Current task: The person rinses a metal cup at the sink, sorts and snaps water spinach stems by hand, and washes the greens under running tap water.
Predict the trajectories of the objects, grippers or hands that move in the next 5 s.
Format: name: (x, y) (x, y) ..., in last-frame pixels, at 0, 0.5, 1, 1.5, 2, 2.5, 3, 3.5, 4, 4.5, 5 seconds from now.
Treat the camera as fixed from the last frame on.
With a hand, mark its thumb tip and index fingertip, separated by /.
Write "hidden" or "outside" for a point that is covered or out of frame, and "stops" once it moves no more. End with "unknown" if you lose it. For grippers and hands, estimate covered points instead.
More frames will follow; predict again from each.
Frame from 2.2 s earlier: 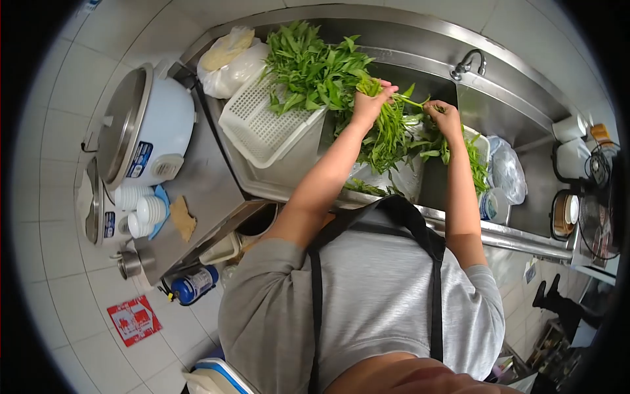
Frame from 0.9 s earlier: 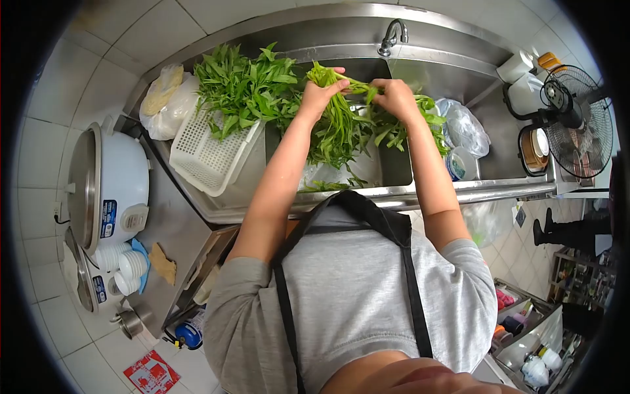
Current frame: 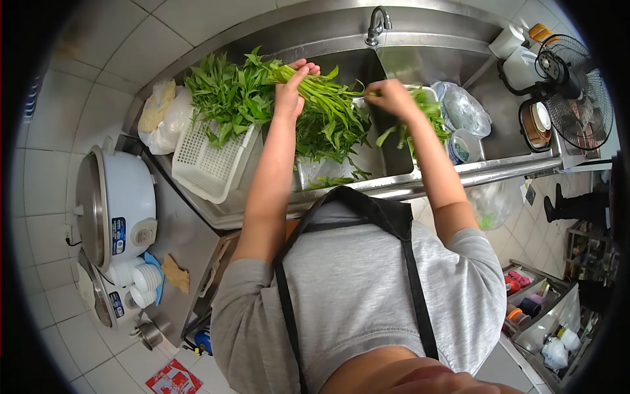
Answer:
bunch of water spinach: (325, 97) (317, 103) (318, 104) (327, 106) (315, 106) (318, 99) (320, 106) (316, 96) (312, 100) (313, 104) (318, 112)
handful of water spinach stems: (402, 123) (401, 92) (369, 110) (363, 103) (374, 88) (390, 90) (419, 91) (473, 120) (381, 116) (379, 111) (377, 110)
left hand: (306, 67)/(304, 60) (308, 74)/(307, 71) (305, 71)/(302, 72) (322, 72)/(321, 71) (298, 69)/(296, 68) (312, 65)/(310, 63) (325, 78)/(328, 69) (301, 64)/(304, 59) (290, 70)/(295, 68) (298, 70)/(299, 73) (300, 73)/(302, 78)
right hand: (371, 95)/(370, 89) (361, 80)/(359, 74) (344, 85)/(343, 82) (360, 68)/(357, 70) (395, 54)/(392, 55) (365, 55)/(366, 50) (387, 76)/(387, 67) (436, 92)/(441, 81) (356, 92)/(355, 86) (351, 92)/(351, 88) (355, 79)/(355, 78)

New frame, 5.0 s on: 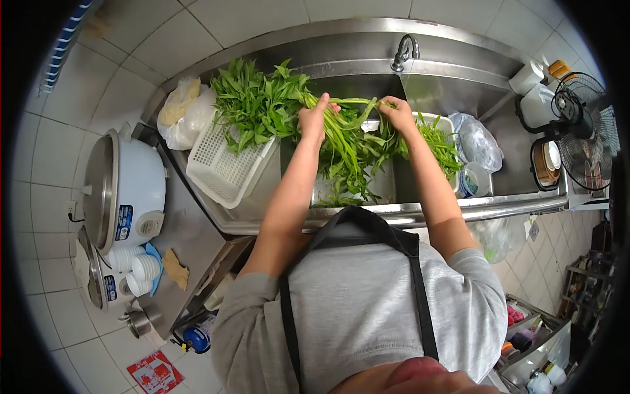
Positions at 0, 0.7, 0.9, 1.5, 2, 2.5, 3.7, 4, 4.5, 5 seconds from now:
bunch of water spinach: (340, 133) (349, 122) (347, 118) (353, 121) (339, 132) (329, 125) (350, 122) (352, 120) (356, 118) (328, 123)
handful of water spinach stems: (396, 138) (409, 129) (418, 134) (412, 148) (422, 151) (411, 137) (421, 143) (443, 141) (410, 147) (440, 128)
left hand: (326, 93)/(328, 97) (343, 87)/(343, 87) (344, 86)/(344, 83) (336, 91)/(336, 83) (330, 100)/(331, 96) (326, 100)/(329, 96) (351, 85)/(352, 76) (347, 84)/(346, 73) (348, 84)/(351, 79) (326, 98)/(331, 93)
right hand: (379, 105)/(378, 104) (389, 101)/(389, 92) (402, 107)/(403, 101) (387, 127)/(386, 118) (396, 126)/(394, 116) (388, 112)/(386, 106) (400, 113)/(399, 108) (433, 116)/(436, 108) (387, 115)/(386, 103) (423, 110)/(423, 102)

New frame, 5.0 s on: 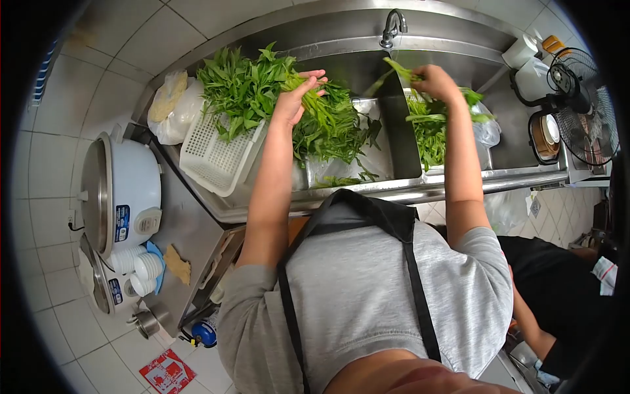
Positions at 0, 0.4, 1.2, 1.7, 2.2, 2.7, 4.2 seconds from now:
bunch of water spinach: (317, 100) (317, 96) (330, 98) (334, 100) (309, 88) (325, 85) (318, 81)
handful of water spinach stems: (433, 100) (428, 118) (388, 123) (388, 113) (430, 88) (397, 102) (424, 109)
left hand: (313, 75)/(318, 70) (292, 68)/(296, 62) (308, 66)/(314, 69) (312, 71)/(316, 76) (267, 69)/(279, 71) (288, 63)/(298, 66) (273, 64)/(287, 63)
right hand: (414, 82)/(414, 74) (407, 90)/(410, 86) (367, 106)/(367, 101) (375, 84)/(372, 87) (462, 65)/(457, 63) (360, 82)/(360, 76) (417, 71)/(416, 68)

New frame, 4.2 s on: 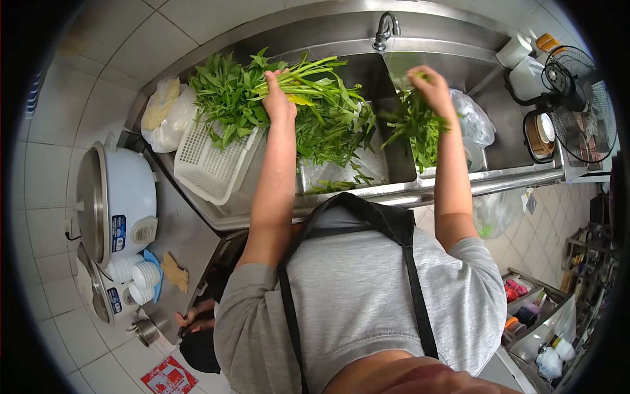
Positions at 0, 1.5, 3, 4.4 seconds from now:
bunch of water spinach: (310, 87) (307, 85) (362, 71) (511, 136)
handful of water spinach stems: (418, 113) (437, 103) (413, 99) hidden
left hand: (265, 71)/(279, 69) (248, 75)/(266, 72) (303, 72)/(319, 63) (459, 107)/(454, 103)
right hand: (411, 75)/(409, 71) (443, 66)/(442, 63) (417, 73)/(414, 73) (522, 118)/(519, 115)

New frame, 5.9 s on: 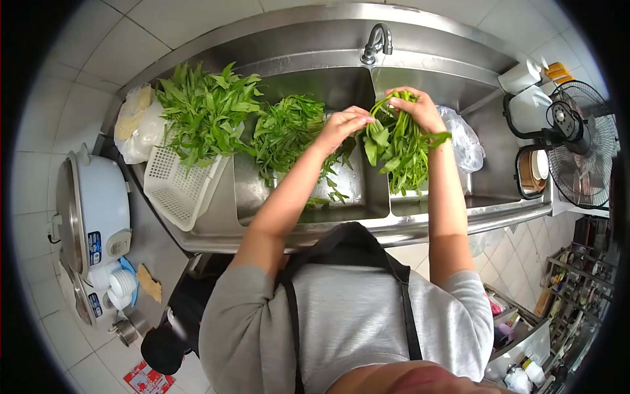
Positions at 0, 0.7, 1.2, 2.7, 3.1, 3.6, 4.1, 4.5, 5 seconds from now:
bunch of water spinach: (402, 133) (435, 75) (422, 86) (326, 96) (338, 111) (325, 107) (329, 101) (296, 122) (303, 121)
chrome gooseneck faucet: (378, 40) (370, 44) (370, 40) (363, 40) stops
left hand: (363, 118)/(372, 118) (406, 60)/(398, 45) (370, 50)/(371, 52) (329, 71)/(317, 75) (343, 90)/(345, 89) (321, 85)/(324, 82) (332, 84)/(330, 85) (302, 101)/(299, 103) (312, 99)/(309, 97)
right hand: (394, 97)/(392, 92) (388, 48)/(387, 39) (402, 54)/(396, 40) (321, 51)/(315, 57) (334, 64)/(335, 67) (341, 72)/(337, 72) (331, 75)/(330, 79) (339, 67)/(337, 66) (331, 66)/(337, 70)

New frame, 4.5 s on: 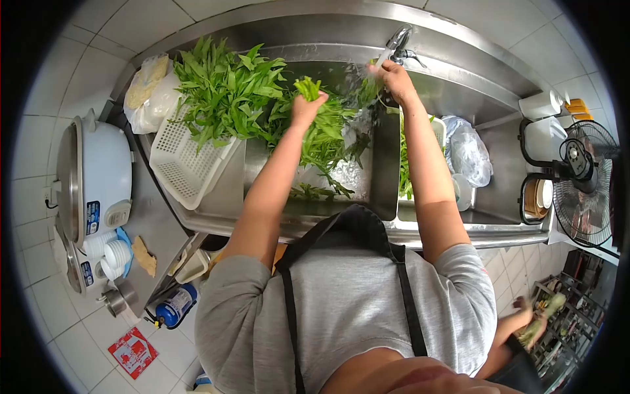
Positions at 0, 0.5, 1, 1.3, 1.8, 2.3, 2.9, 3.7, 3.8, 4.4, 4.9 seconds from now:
bunch of water spinach: (317, 113) (324, 114) (358, 101) (356, 97) (355, 99) (308, 113) (363, 100) (333, 95) (329, 98) (360, 100) (372, 100)
left hand: (326, 93)/(323, 94) (337, 94)/(334, 90) (362, 83)/(362, 79) (362, 81)/(357, 76) (353, 78)/(350, 77) (307, 91)/(303, 92) (370, 84)/(368, 79) (308, 76)/(309, 77) (296, 82)/(296, 82) (353, 90)/(352, 85) (373, 86)/(370, 86)
right hand: (369, 65)/(367, 64) (361, 63)/(365, 67) (368, 71)/(364, 70) (362, 71)/(361, 70) (368, 65)/(363, 66) (365, 63)/(369, 62) (360, 76)/(363, 75) (368, 67)/(367, 66) (370, 67)/(369, 66) (352, 80)/(358, 78) (368, 76)/(372, 73)

